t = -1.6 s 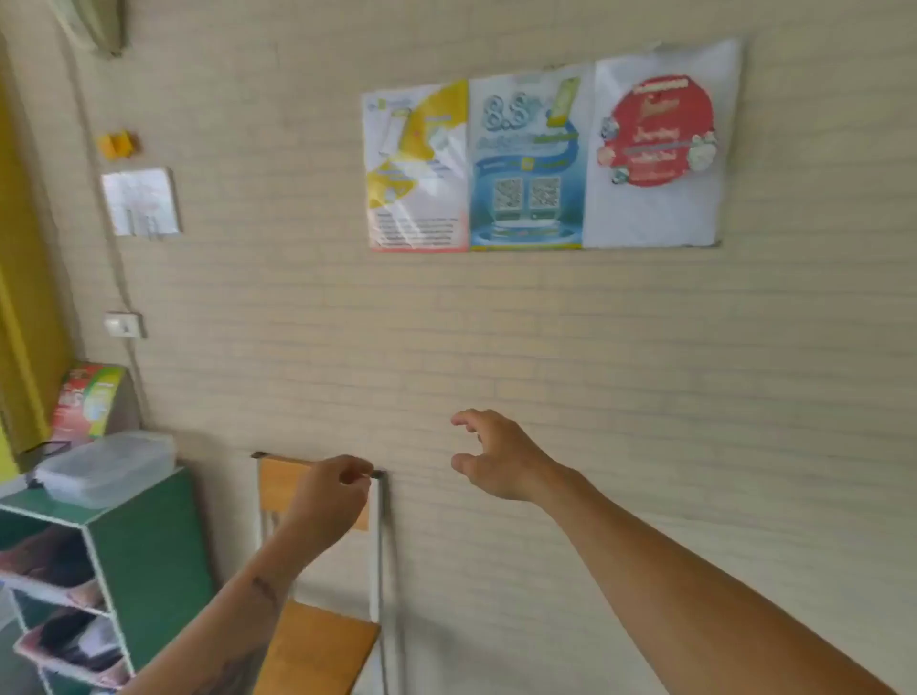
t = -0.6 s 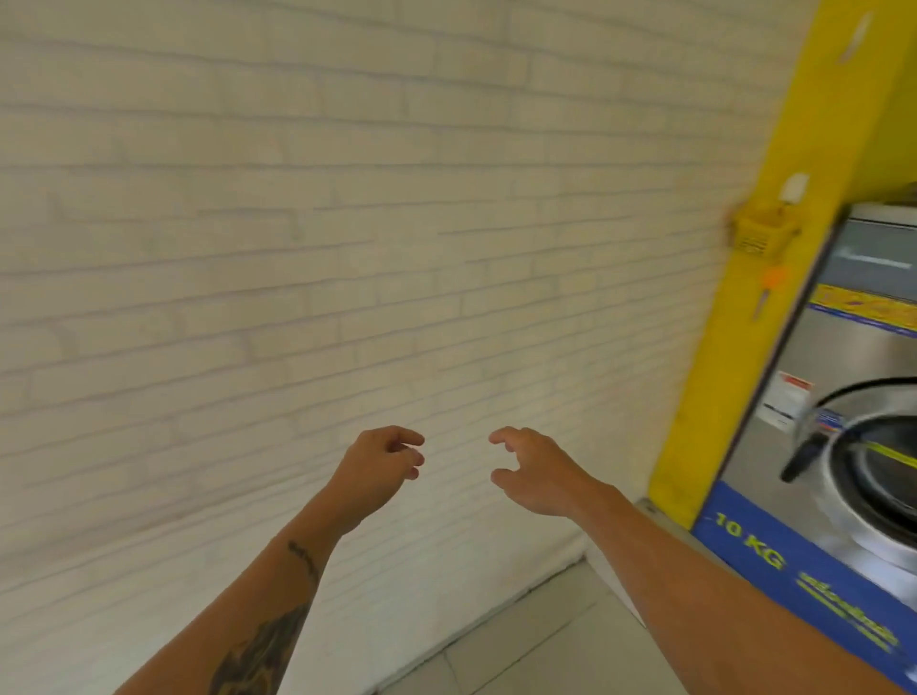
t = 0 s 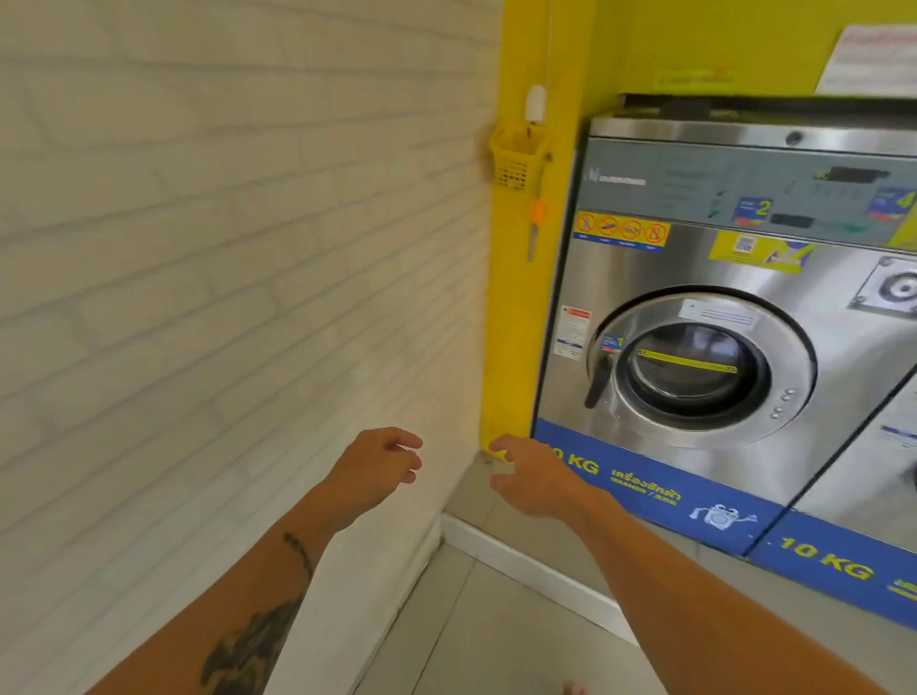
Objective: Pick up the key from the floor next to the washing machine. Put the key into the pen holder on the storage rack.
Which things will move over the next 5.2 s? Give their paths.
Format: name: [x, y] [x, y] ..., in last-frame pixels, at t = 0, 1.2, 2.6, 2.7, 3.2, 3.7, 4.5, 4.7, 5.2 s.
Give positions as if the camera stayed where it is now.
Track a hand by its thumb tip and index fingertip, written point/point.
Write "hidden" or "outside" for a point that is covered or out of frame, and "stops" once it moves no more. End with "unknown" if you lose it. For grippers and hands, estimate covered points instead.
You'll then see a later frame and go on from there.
small metal keys on a ring: [487, 461] [487, 461] [496, 481] [496, 482] [483, 438] [495, 429] hidden hidden hidden
left hand: [409, 459]/[424, 449] [493, 464]/[492, 456] [485, 473]/[489, 476] [486, 473]/[490, 478] [483, 441]/[489, 436] [490, 443]/[493, 429] unknown
right hand: [494, 479]/[491, 447] [514, 484]/[513, 474] [511, 497]/[512, 478] [514, 495]/[514, 480] [514, 455]/[510, 441] [536, 423]/[517, 409] outside unknown

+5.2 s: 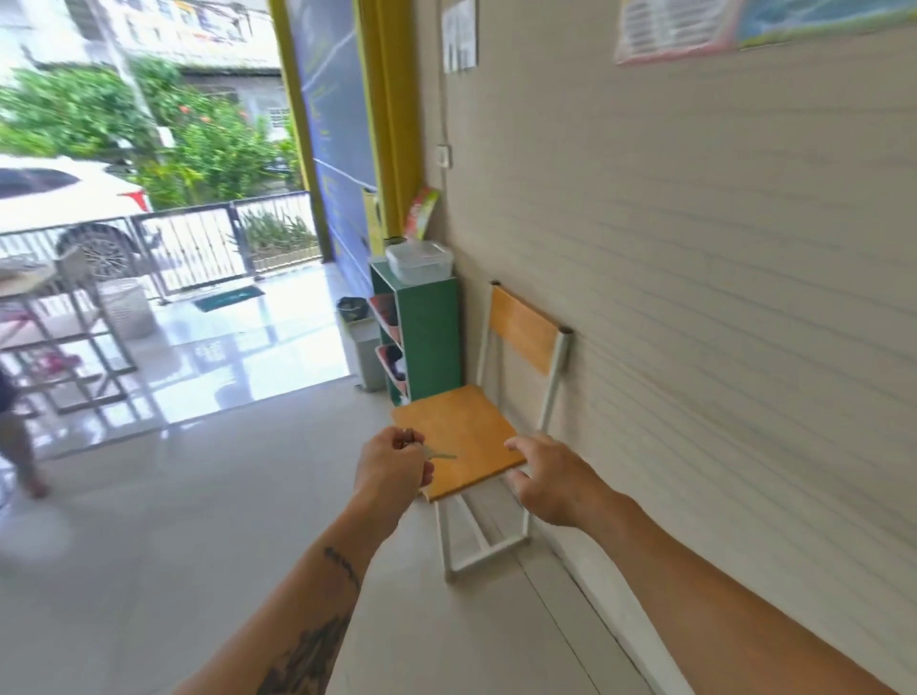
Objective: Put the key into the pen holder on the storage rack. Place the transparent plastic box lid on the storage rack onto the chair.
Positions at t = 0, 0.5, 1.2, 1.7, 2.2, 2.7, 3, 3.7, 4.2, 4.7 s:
small metal keys on a ring: [433, 453] [305, 355] [291, 273] [343, 237] [373, 243] [381, 253] [387, 259] hidden hidden hidden
left hand: [411, 449]/[422, 443] [281, 363]/[294, 350] [280, 278]/[289, 271] [332, 238]/[338, 233] [364, 243]/[368, 241] [379, 253]/[390, 253] [378, 253]/[388, 254] [389, 259]/[388, 258] stops
right hand: [509, 468]/[507, 440] [360, 350]/[360, 341] [329, 277]/[333, 278] [362, 243]/[367, 241] [387, 240]/[396, 239] [391, 244]/[401, 243] [388, 246]/[399, 243] stops

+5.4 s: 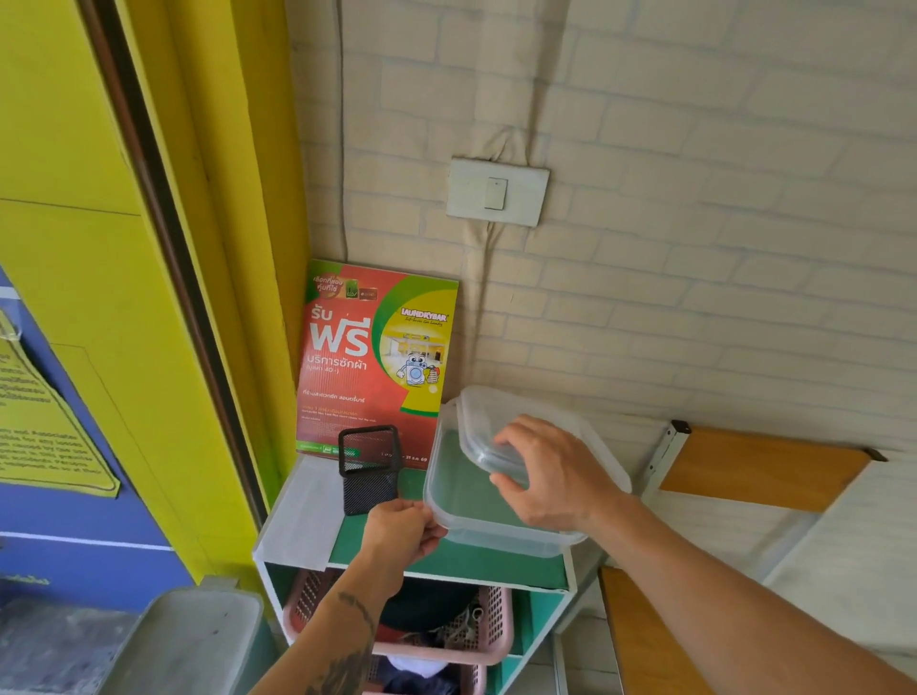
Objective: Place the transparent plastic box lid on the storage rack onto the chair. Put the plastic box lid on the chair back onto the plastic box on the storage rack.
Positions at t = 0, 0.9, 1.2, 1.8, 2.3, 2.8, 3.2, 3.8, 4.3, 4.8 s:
transparent plastic box lid: [542, 441] [529, 455] [520, 460] [613, 458] [745, 559] [706, 638] [682, 644] [696, 632] stops
left hand: [424, 520]/[433, 517] [471, 466]/[459, 434] [466, 468]/[462, 437] [545, 465]/[538, 432] [704, 582]/[683, 540] [668, 656]/[657, 632] [650, 663]/[633, 641] [672, 627]/[669, 613] [675, 555]/[677, 537] [468, 531]/[473, 511]
right hand: [493, 469]/[497, 444] [497, 520]/[498, 483] [578, 480]/[595, 444] [690, 486]/[696, 451] [827, 599]/[813, 573] [764, 664]/[758, 650] [733, 666]/[724, 651] [754, 635]/[737, 608] [749, 553]/[726, 524] [572, 508]/[554, 479]

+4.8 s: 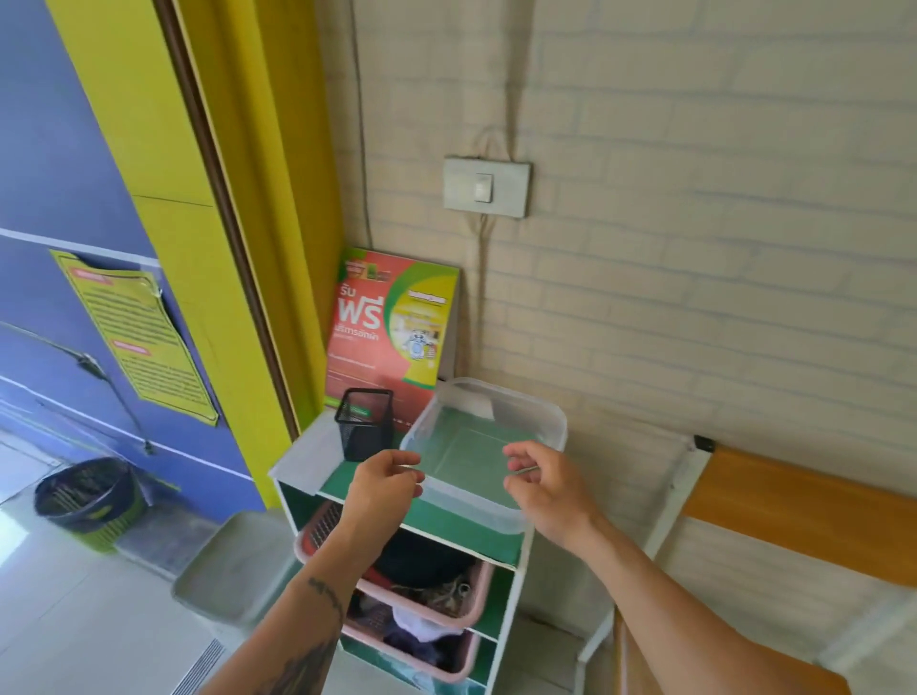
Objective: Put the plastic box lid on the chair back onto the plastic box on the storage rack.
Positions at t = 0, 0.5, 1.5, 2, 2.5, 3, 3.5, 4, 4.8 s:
small metal keys on a ring: [386, 479] [389, 476] [414, 420] [436, 469] [445, 477] stops
transparent plastic box lid: [695, 677] [695, 677] [695, 677] [695, 677] [695, 677] [695, 677] [695, 677] [702, 691] [723, 680]
left hand: [411, 478]/[421, 464] [390, 489]/[387, 467] [406, 422]/[413, 421] [420, 435]/[441, 428] [423, 435]/[441, 431] [552, 476]/[575, 472] [695, 649]/[717, 644] outside/[640, 658] [667, 685]/[661, 637]
right hand: [509, 479]/[502, 452] [455, 504]/[456, 494] [475, 513]/[462, 505] [476, 515]/[465, 504] [471, 499]/[477, 490] [635, 526]/[627, 502] outside/[789, 684] outside outside

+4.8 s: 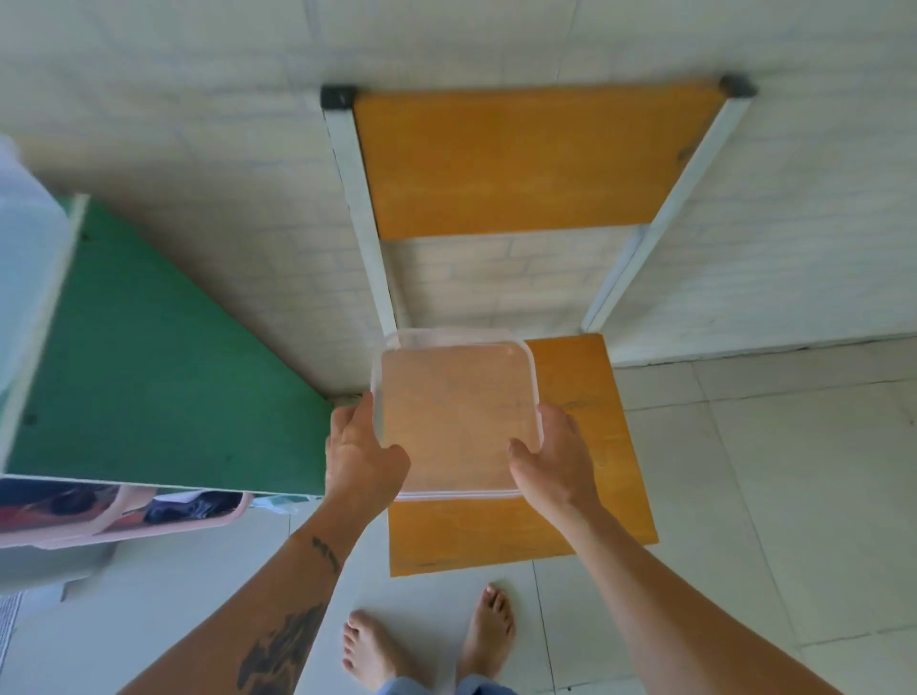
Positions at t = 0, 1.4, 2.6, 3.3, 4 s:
transparent plastic box lid: [457, 413] outside outside outside outside
left hand: [392, 451]/[388, 400] outside outside outside outside
right hand: [513, 439]/[530, 406] outside outside outside outside

